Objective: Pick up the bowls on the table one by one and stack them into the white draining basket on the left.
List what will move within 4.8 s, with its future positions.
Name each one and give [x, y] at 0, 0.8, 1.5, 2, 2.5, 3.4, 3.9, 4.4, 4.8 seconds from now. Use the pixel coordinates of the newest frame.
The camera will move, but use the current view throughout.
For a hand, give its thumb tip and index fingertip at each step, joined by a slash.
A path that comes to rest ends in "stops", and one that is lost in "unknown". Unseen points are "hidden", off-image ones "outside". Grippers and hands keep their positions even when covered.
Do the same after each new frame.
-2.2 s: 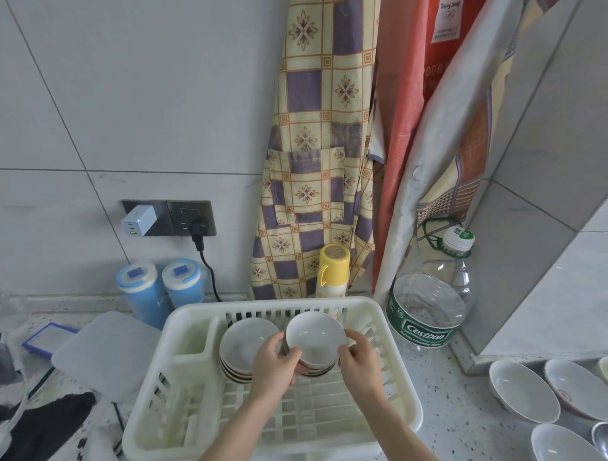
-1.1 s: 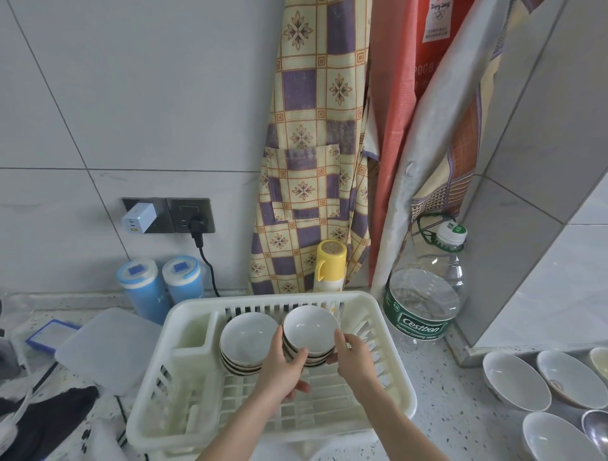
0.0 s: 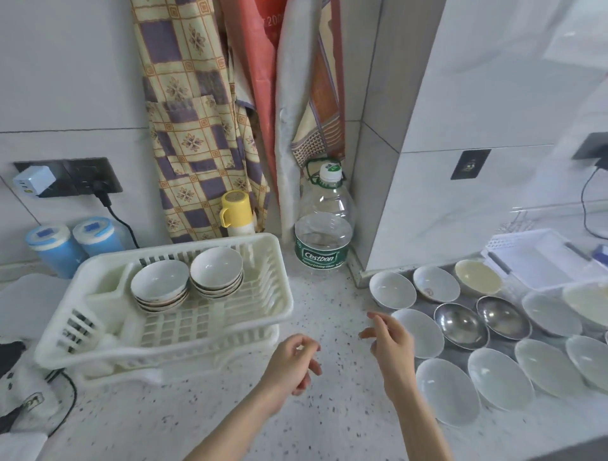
white ceramic bowl: [447, 391] [461, 398] [381, 356] [277, 308] [120, 294] [127, 284] [122, 284] [134, 289] [140, 293]
white bowl with flower pattern: [420, 333] [420, 333] [425, 335] [383, 306] [211, 299] [165, 320] [167, 320] [169, 320] [161, 321]
left hand: [314, 344]/[318, 352] [432, 417]/[434, 401] [358, 384]/[360, 369] [261, 342]/[260, 320] [109, 325]/[105, 309] [120, 312]/[115, 296] [120, 311]/[117, 297] [124, 316]/[129, 302] [127, 320]/[136, 308]
right hand: [374, 320]/[364, 315] [477, 356]/[467, 353] [443, 361]/[436, 358] [398, 334]/[391, 327] [251, 306]/[247, 313] [214, 316]/[214, 314] [223, 326]/[217, 329] [223, 311]/[230, 311] [230, 321]/[225, 319]

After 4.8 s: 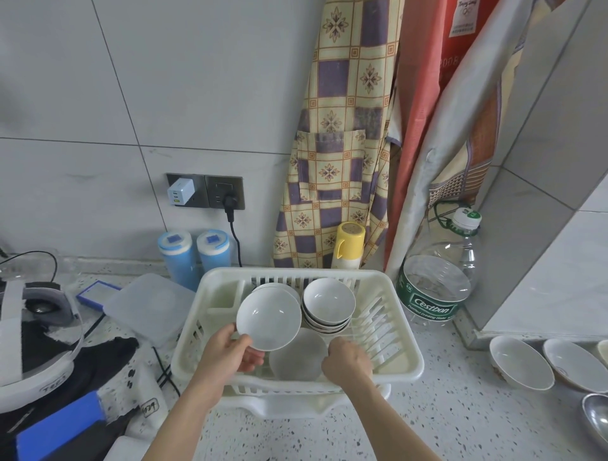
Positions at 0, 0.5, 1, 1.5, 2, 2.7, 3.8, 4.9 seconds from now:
white ceramic bowl: [269, 317] [274, 324] [292, 341] [299, 347] [299, 352] [299, 355] [297, 353] [285, 354]
white bowl with flower pattern: [299, 355] [304, 373] [304, 373] [304, 373] hidden hidden hidden hidden
left hand: [246, 341]/[255, 331] [249, 345]/[258, 335] [264, 350]/[270, 353] [279, 340]/[274, 340] [279, 352]/[278, 349] [276, 361]/[271, 353] [266, 352]/[266, 359] [565, 455]/[571, 460]
right hand: [337, 360]/[331, 357] [326, 329]/[322, 344] [320, 346]/[311, 347] [327, 344]/[319, 357] [327, 347]/[323, 362] [326, 358]/[323, 354] [318, 341]/[331, 340] outside

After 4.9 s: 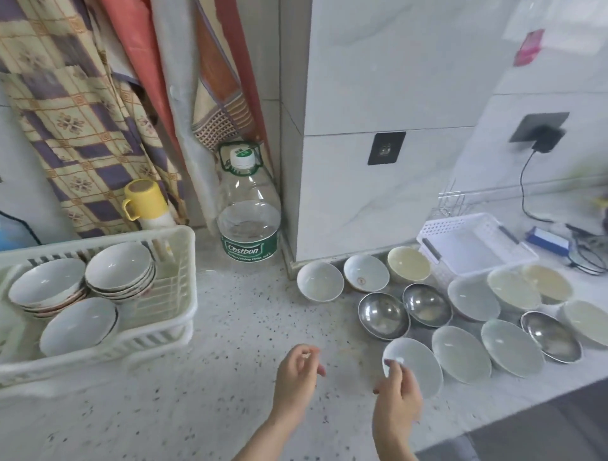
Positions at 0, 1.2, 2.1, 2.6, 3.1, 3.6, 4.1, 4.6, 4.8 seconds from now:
pale greenish-white bowl: [414, 366] [378, 362] [82, 306] outside outside outside outside [16, 305] [35, 323]
pale white bowl with flower pattern: [461, 354] [471, 362] [187, 308] [12, 318] outside outside [9, 331] outside outside
left hand: [317, 350]/[321, 352] [353, 387]/[358, 374] [80, 340]/[89, 328] outside outside outside outside outside/[17, 322] [19, 327]/[19, 343]
right hand: [391, 367]/[380, 362] [460, 383]/[458, 382] [235, 322]/[247, 304] [115, 302]/[112, 297] [109, 303]/[102, 318] [108, 310]/[101, 325] [114, 310]/[116, 304] [100, 294]/[107, 311] [84, 296]/[88, 322]

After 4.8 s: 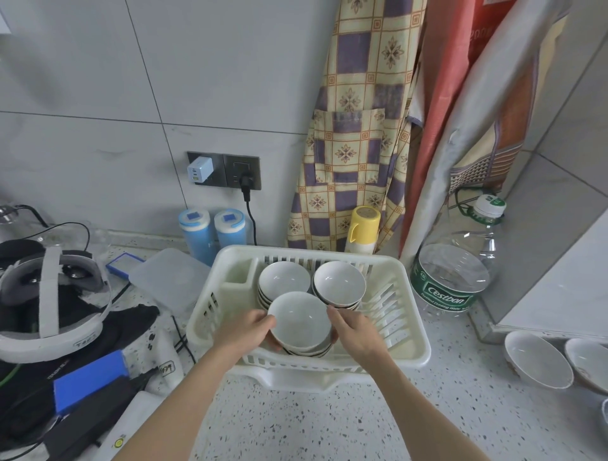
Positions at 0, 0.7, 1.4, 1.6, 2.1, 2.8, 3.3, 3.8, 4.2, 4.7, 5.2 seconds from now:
pale greenish-white bowl: [299, 321] [308, 324] [308, 325] [307, 326] [306, 325] [306, 325] [311, 327] stops
white bowl with red emblem inside: [589, 363] [589, 363] [589, 363] [589, 363] [589, 363] [589, 363] [589, 363] [589, 363] [589, 363] [594, 366] [606, 358]
left hand: [273, 318]/[268, 331] [287, 320]/[283, 311] [285, 325]/[281, 313] [284, 326]/[280, 315] [279, 324]/[277, 336] [278, 312]/[277, 312] [301, 293]/[308, 294] [513, 349]/[509, 353] [520, 365]/[513, 370] [517, 380]/[515, 373] [511, 370]/[513, 366]
right hand: [330, 307]/[326, 331] [338, 331]/[321, 329] [334, 329]/[326, 314] [333, 330]/[326, 314] [337, 323]/[335, 336] [339, 313]/[341, 336] [437, 318]/[424, 323] outside outside outside outside

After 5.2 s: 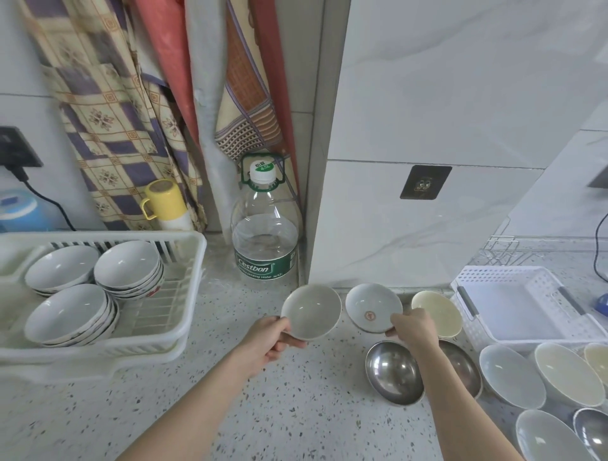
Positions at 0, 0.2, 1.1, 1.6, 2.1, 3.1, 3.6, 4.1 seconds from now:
off-white ceramic bowl: [311, 312] [298, 299] [75, 265] [70, 274] [92, 269] [118, 276] [153, 297] [146, 311]
white bowl with red emblem inside: [373, 308] [359, 309] [145, 297] [103, 313] [101, 321] [65, 333] [65, 333] hidden
left hand: [285, 331]/[294, 327] [271, 322]/[283, 317] [38, 303]/[36, 305] [25, 307]/[45, 302] [43, 300]/[61, 297] [64, 297]/[81, 293] [106, 309]/[120, 305] [100, 327]/[80, 337]
right hand: [399, 326]/[390, 331] [383, 323]/[375, 329] [192, 302]/[197, 317] [163, 296]/[160, 301] [163, 313]/[166, 313] [177, 293]/[166, 302] [168, 303]/[164, 312] [170, 313]/[159, 317]

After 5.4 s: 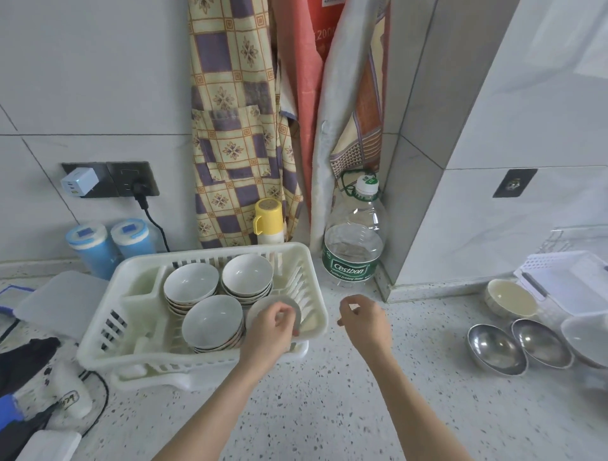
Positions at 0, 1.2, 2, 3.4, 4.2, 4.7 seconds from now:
larger white bowl with red pattern: hidden outside outside [419, 312] [252, 263] [246, 264]
pale bluish-white bowl: [587, 339] [587, 339] [587, 339] [488, 321] [306, 286] [280, 310]
left hand: [293, 309]/[298, 314] outside/[591, 407] outside [384, 334]/[391, 325] [233, 290]/[238, 283] [228, 290]/[234, 285]
right hand: [345, 302]/[340, 300] outside outside [507, 348]/[504, 350] [332, 297]/[327, 297] [304, 307]/[305, 310]

